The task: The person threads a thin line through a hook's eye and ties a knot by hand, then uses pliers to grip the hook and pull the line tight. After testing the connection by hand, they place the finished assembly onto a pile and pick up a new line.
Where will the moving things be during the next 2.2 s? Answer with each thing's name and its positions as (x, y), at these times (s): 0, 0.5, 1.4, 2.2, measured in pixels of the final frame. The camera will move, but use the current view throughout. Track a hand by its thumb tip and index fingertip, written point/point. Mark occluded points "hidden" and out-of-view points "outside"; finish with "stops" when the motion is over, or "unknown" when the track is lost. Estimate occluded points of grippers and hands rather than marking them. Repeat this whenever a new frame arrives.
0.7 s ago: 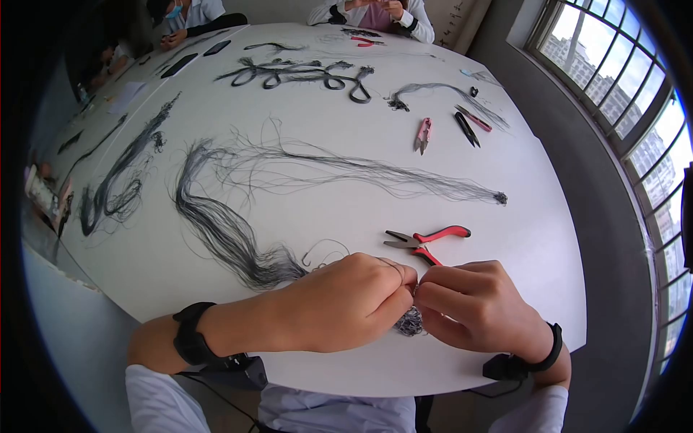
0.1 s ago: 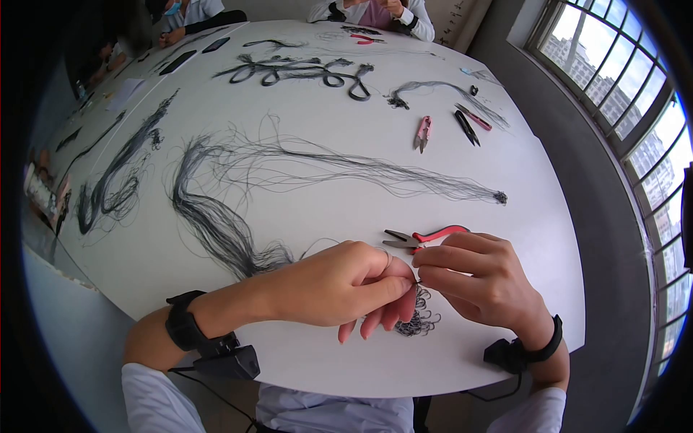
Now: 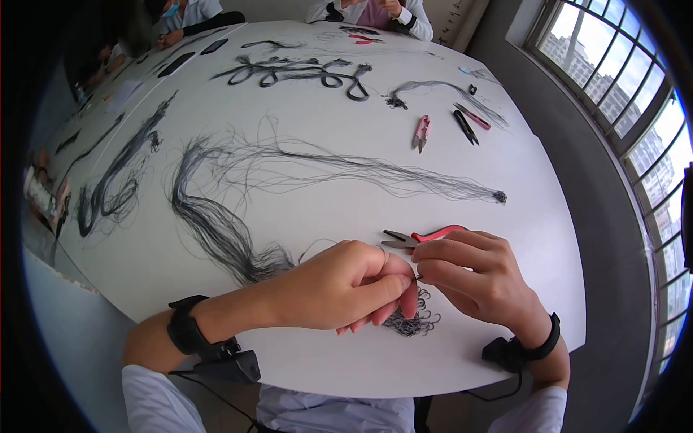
small metal fishing hook: (418, 277) (418, 270) (417, 264) (410, 257)
left hand: (405, 281)/(400, 315) (409, 274)/(409, 307) (407, 269)/(411, 296) (398, 265)/(406, 281)
right hand: (430, 278)/(429, 272) (429, 270)/(432, 258) (433, 267)/(432, 257) (421, 262)/(422, 255)

